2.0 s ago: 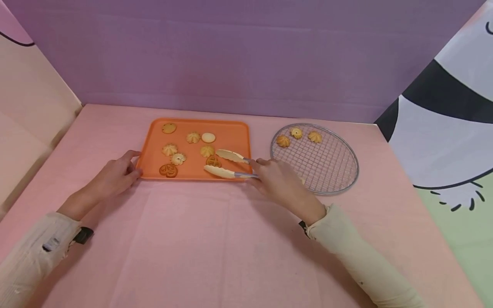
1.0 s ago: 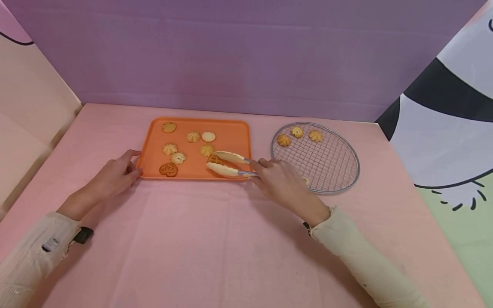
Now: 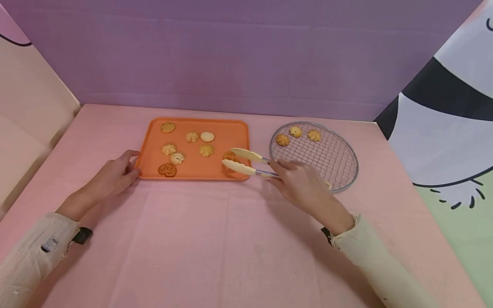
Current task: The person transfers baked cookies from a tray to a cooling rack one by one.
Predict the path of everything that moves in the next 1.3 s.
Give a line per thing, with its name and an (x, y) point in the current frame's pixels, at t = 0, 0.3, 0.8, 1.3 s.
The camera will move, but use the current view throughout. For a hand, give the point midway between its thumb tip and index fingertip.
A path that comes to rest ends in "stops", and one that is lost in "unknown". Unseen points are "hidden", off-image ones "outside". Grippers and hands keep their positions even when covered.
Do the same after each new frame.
metal tongs with cream tips: (256, 166) (264, 165) (279, 164) (297, 159)
brown pretzel-shaped cookie: (230, 157) (239, 155) (252, 152) (269, 145)
right hand: (276, 171) (284, 171) (298, 171) (316, 167)

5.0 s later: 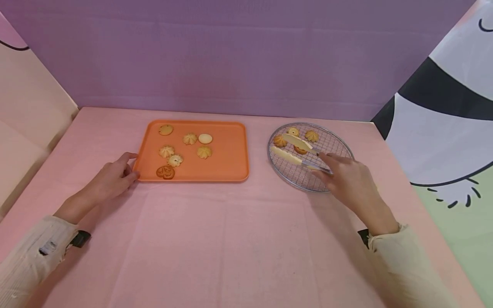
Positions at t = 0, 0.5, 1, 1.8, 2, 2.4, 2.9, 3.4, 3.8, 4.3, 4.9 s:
metal tongs with cream tips: (305, 157) (289, 162) (269, 168) (249, 167) (245, 167) (240, 167) (232, 161) (227, 159) (227, 159) (232, 158) (243, 161)
yellow swirl cookie: (204, 152) (204, 152) (204, 152) (204, 152) (204, 152) (204, 152) (204, 152) (204, 152) (202, 153) (205, 152) (214, 154)
right hand: (321, 164) (307, 167) (290, 171) (269, 170) (266, 169) (260, 168) (252, 163) (247, 161) (245, 158) (251, 158) (261, 161)

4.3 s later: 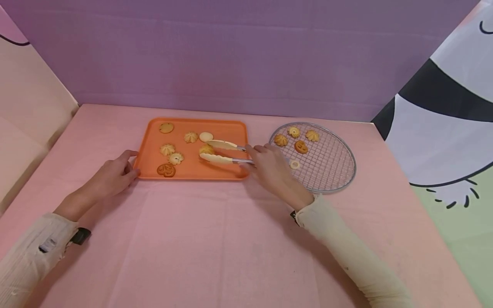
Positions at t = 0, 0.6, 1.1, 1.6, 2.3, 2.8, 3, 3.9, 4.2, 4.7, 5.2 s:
metal tongs with cream tips: (233, 157) (244, 160) (254, 162) (270, 163) (293, 165) (312, 162) (319, 161) (344, 158) (346, 159) stops
yellow swirl cookie: (206, 151) (215, 153) (224, 153) (239, 153) (261, 152) (280, 148) (288, 146) (316, 142) (320, 144) (320, 146) (320, 149)
right hand: (253, 157) (262, 160) (273, 162) (288, 164) (310, 168) (329, 165) (335, 164) (359, 162) (361, 163) stops

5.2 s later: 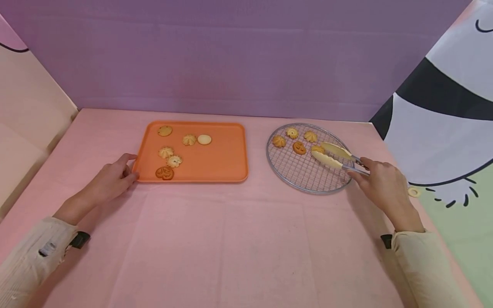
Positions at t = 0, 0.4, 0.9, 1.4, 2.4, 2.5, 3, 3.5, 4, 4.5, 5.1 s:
metal tongs with cream tips: (344, 163) (345, 160) (332, 161) (313, 163) (268, 163) (264, 163) (253, 157) (235, 149) (227, 144) stops
right hand: (360, 167) (361, 164) (349, 164) (331, 165) (287, 162) (283, 162) (270, 159) (251, 151) (243, 144) stops

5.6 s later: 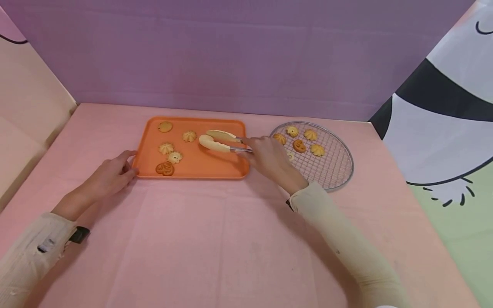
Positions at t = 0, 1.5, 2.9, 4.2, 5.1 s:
metal tongs with cream tips: (232, 145) (259, 155) (300, 161) (307, 163) (308, 163)
pale smooth round cookie: (206, 139) (230, 144) (270, 146) (280, 152) (279, 154)
right hand: (248, 147) (275, 158) (317, 165) (322, 168) (323, 168)

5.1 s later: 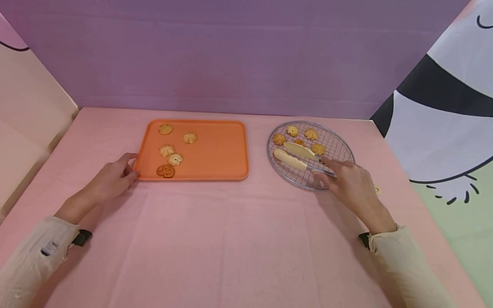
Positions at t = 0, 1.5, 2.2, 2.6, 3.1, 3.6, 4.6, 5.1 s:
metal tongs with cream tips: (309, 163) (287, 162) (265, 159) (251, 159) (239, 161) (232, 155) (213, 145) (211, 143)
right hand: (324, 167) (304, 164) (284, 160) (271, 161) (261, 163) (253, 157) (233, 147) (232, 145)

